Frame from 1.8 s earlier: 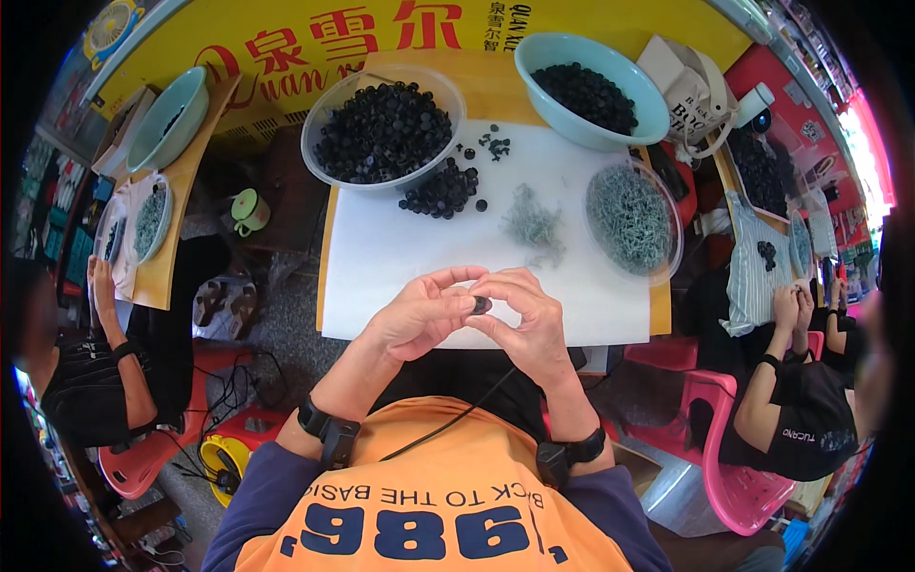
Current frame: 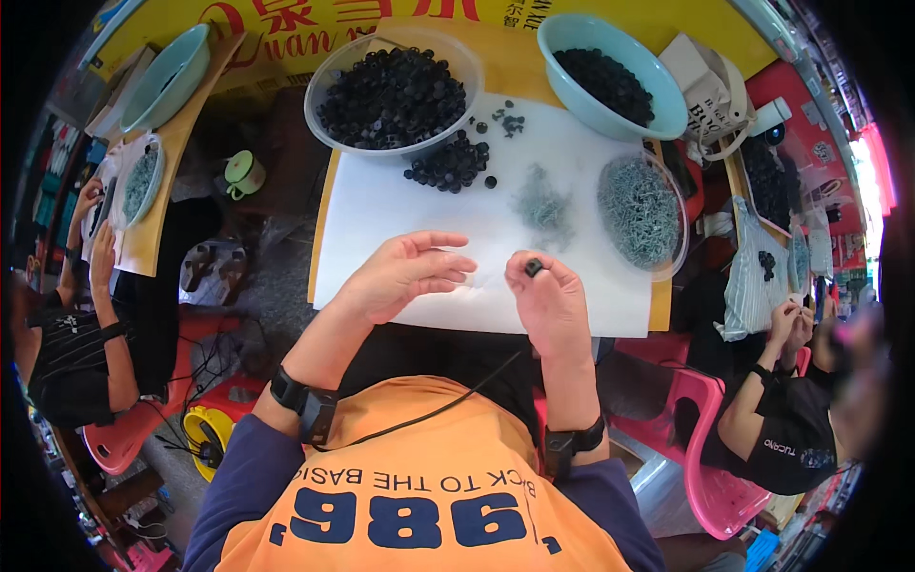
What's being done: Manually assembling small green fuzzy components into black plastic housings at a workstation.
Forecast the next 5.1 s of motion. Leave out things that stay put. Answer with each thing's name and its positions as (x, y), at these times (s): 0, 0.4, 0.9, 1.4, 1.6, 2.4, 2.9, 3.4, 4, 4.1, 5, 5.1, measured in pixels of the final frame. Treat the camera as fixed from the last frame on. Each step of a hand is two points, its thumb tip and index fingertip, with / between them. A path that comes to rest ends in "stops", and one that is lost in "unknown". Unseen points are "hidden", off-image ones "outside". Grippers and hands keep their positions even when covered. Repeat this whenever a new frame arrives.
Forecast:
round black plastic housing: (533, 267) (571, 263) (607, 135) hidden hidden hidden hidden hidden hidden hidden hidden hidden
round black plastic cap: hidden hidden hidden hidden hidden (459, 201) (454, 232) (454, 235) hidden hidden hidden hidden
small black plastic insert: hidden hidden hidden hidden hidden (463, 201) (461, 230) (499, 236) (571, 274) (566, 276) (538, 261) (530, 253)
tiny green spring: hidden hidden hidden hidden hidden hidden hidden hidden hidden hidden (517, 223) (527, 247)
left hand: (454, 254)/(463, 244) (423, 228)/(430, 219) (415, 204)/(417, 194) (420, 206)/(423, 196) (423, 206)/(426, 196) (421, 204)/(426, 194) (450, 239)/(459, 213) (451, 245)/(459, 229) (492, 202)/(499, 196) (493, 200)/(498, 197) (505, 223)/(509, 215) (516, 245)/(524, 239)
right hand: (533, 276)/(513, 267) (594, 270)/(555, 265) (623, 138)/(607, 129) (499, 167)/(500, 149) (492, 170)/(488, 149) (464, 207)/(466, 192) (467, 228)/(461, 213) (492, 242)/(494, 227) (577, 280)/(572, 259) (572, 283)/(565, 262) (539, 267)/(534, 252) (541, 253)/(526, 244)

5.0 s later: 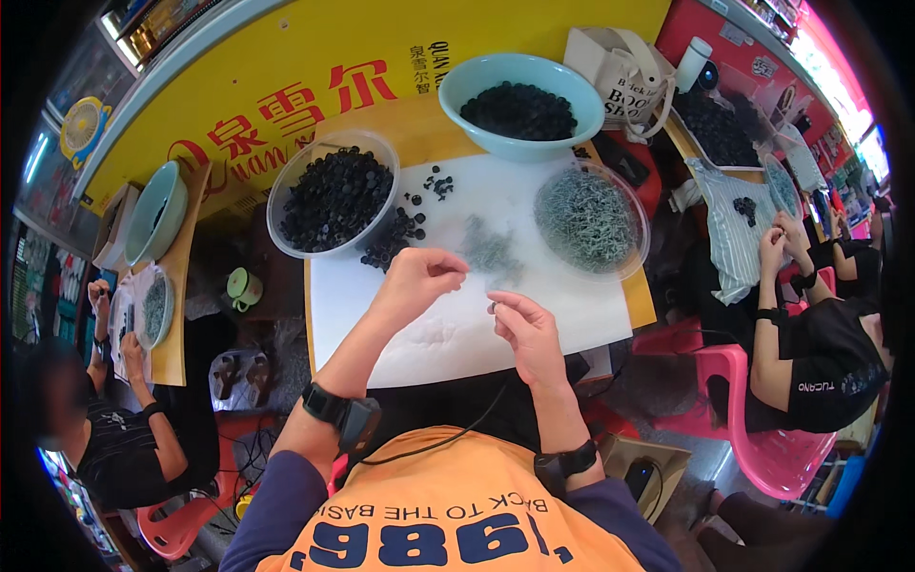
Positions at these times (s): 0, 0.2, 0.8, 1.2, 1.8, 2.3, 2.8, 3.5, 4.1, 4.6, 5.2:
small black plastic insert: (495, 302) (484, 297) hidden hidden (489, 290) (484, 291) (466, 307) (457, 315) (449, 322) (435, 324) (460, 322)
tiny green spring: (466, 275) (474, 294) (474, 308) hidden hidden hidden (448, 306) (452, 314) (445, 323) (432, 326) (452, 323)
left hand: (455, 278)/(458, 270) (463, 295)/(470, 288) (465, 308)/(472, 304) (467, 320)/(475, 328) (427, 310)/(430, 305) (430, 307)/(435, 302) (437, 309)/(443, 304) (445, 313)/(449, 309) (432, 317)/(439, 316) (419, 322)/(425, 321) (402, 303)/(397, 291)
right hand: (496, 307)/(489, 295) (492, 294)/(478, 290) (486, 313)/(486, 305) (486, 309)/(486, 301) (483, 295)/(486, 281) (492, 289)/(485, 281) (474, 308)/(464, 294) (460, 318)/(454, 303) (453, 326)/(452, 310) (449, 335)/(446, 313) (459, 331)/(461, 317)

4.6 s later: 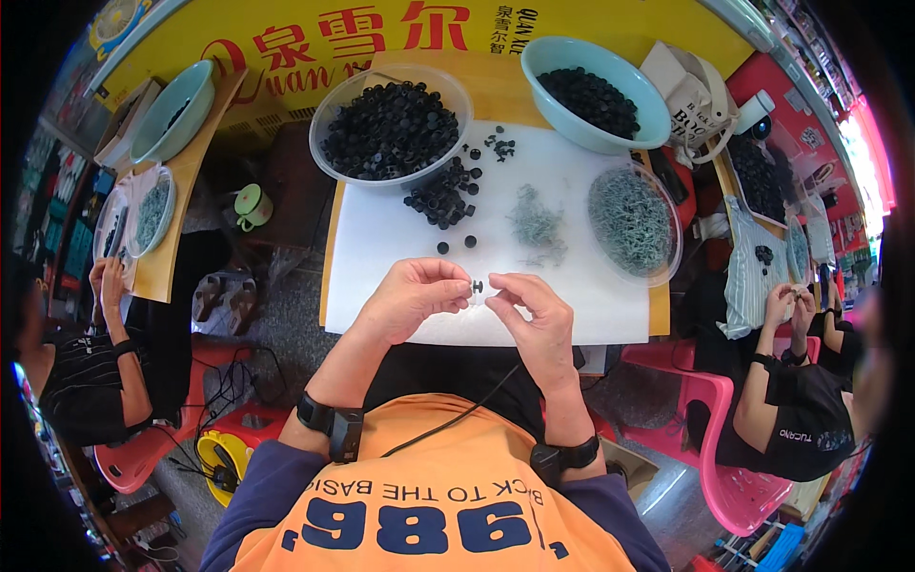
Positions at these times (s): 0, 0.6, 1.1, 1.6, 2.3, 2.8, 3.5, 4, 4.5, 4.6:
round black plastic cap: (443, 247) (443, 249) (445, 259) (450, 268) (451, 272) (454, 276) (457, 291) (460, 305) (465, 298) (467, 299)
small black plastic insert: (478, 286) (502, 289) (492, 283) (481, 279) (467, 275) (463, 280) (459, 292) hidden hidden hidden
tiny green spring: (473, 287) (493, 288) (482, 282) (474, 278) hidden hidden hidden hidden hidden hidden
left hand: (461, 280)/(466, 280) (437, 256)/(434, 242) (442, 265)/(447, 247) (433, 268)/(448, 250) (431, 268)/(446, 255) (434, 272)/(445, 263) (440, 284)/(450, 273) (447, 294)/(453, 267) (450, 290)/(452, 261) (454, 291)/(454, 262)
right hand: (491, 300)/(495, 277) (499, 298)/(503, 284) (489, 292)/(494, 275) (476, 289)/(485, 268) (467, 285)/(473, 264) (463, 289)/(467, 266) (456, 305)/(462, 271) (453, 320)/(455, 292) (454, 309)/(458, 287) (456, 307)/(461, 288)

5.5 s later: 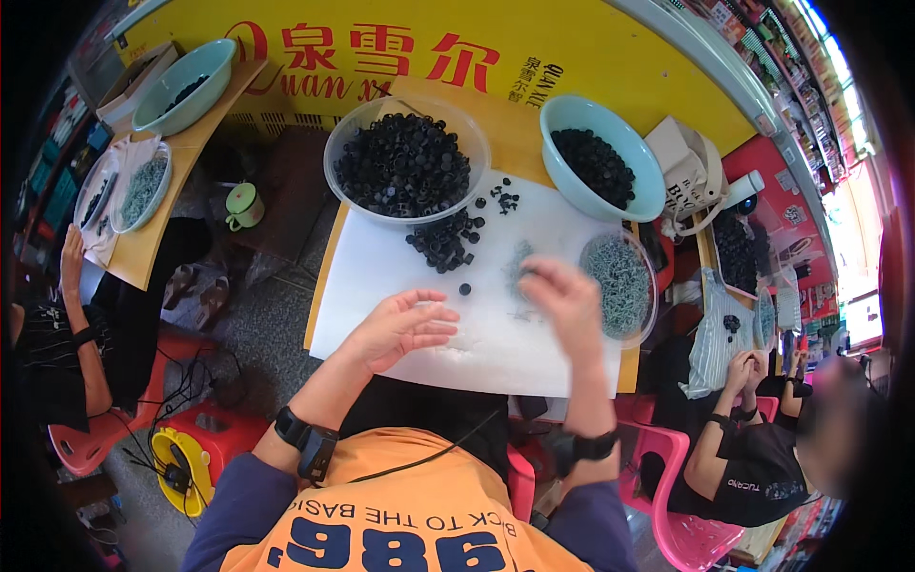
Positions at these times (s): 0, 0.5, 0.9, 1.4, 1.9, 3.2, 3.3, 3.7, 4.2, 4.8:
small black plastic insert: hidden hidden (454, 263) (514, 299) (575, 338) (498, 331) (501, 330) (496, 328) (505, 325) (526, 325)
tiny green spring: hidden hidden hidden hidden (503, 312) (498, 330) (501, 328) (492, 328) (497, 323) (518, 323)
left hand: (435, 302)/(442, 298) (401, 277)/(412, 267) (401, 283)/(409, 272) (504, 312)/(505, 306) (496, 310)/(498, 304) (488, 330)/(492, 324) (489, 330)/(494, 321) (481, 325)/(483, 321) (464, 303)/(467, 291) (461, 296)/(464, 284)
right hand: (525, 283)/(528, 266) (478, 262)/(476, 249) (463, 270)/(463, 259) (741, 363)/(746, 347) (579, 345)/(577, 329) (499, 341)/(497, 317) (500, 339)/(501, 316) (495, 339)/(500, 319) (502, 335)/(507, 317) (521, 334)/(528, 318)

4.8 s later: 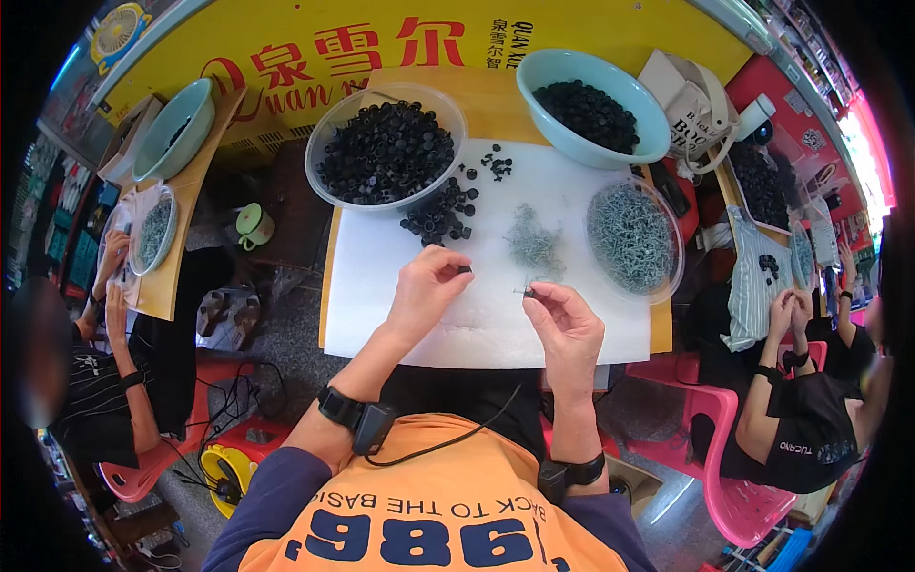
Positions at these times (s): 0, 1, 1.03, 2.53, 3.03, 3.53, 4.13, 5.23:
round black plastic cap: (465, 269) (459, 299) (459, 299) (466, 304) (467, 320) (472, 324) stops
small black plastic insert: (529, 293) (481, 302) (480, 302) (469, 311) (470, 321) hidden hidden hidden
left hand: (464, 274)/(465, 261) (444, 291)/(458, 283) (443, 291)/(457, 283) (450, 296)/(460, 291) (457, 307)/(465, 293) (459, 317)/(468, 294) (466, 317)/(477, 296) (464, 315)/(479, 300)
right hand: (524, 304)/(529, 285) (480, 312)/(489, 292) (479, 313)/(487, 292) (472, 319)/(478, 300) (466, 334)/(468, 296) (467, 337)/(466, 309) stops

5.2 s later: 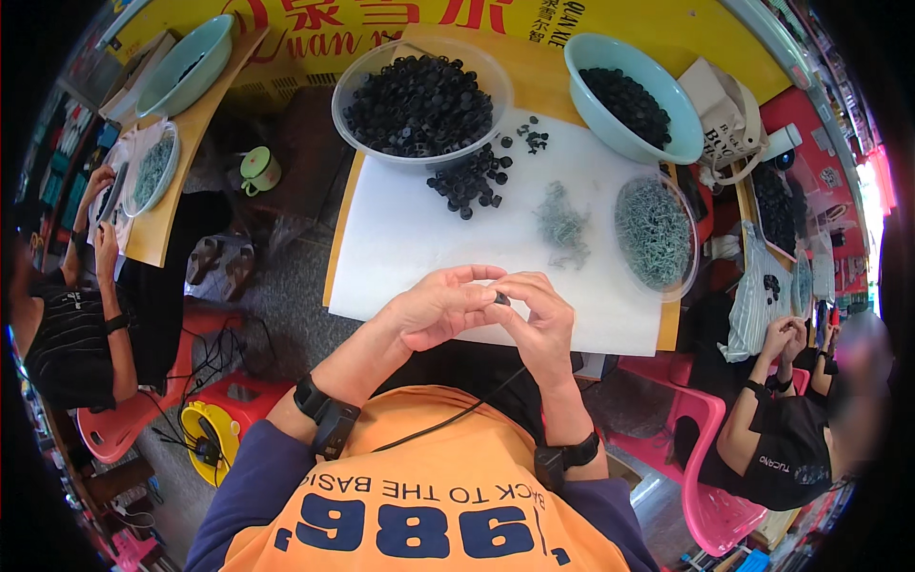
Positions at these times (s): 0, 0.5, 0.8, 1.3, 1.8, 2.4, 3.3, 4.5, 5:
round black plastic cap: (502, 297) (499, 297) (497, 289) (496, 280) (492, 288) (493, 291) (490, 287) stops
left hand: (490, 288)/(501, 273) (489, 283)/(498, 269) (486, 278)/(493, 263) (485, 281)/(494, 267) (480, 284)/(485, 275) (481, 283)/(488, 279) (478, 284)/(487, 279) (468, 275)/(481, 272) (473, 288)/(485, 280)
right hand: (488, 308)/(493, 288) (490, 307)/(492, 285) (482, 304)/(488, 282) (497, 293)/(507, 275) (492, 292)/(501, 279) (483, 304)/(494, 298) (486, 296)/(497, 283) (475, 295)/(486, 281) (482, 297)/(492, 287)

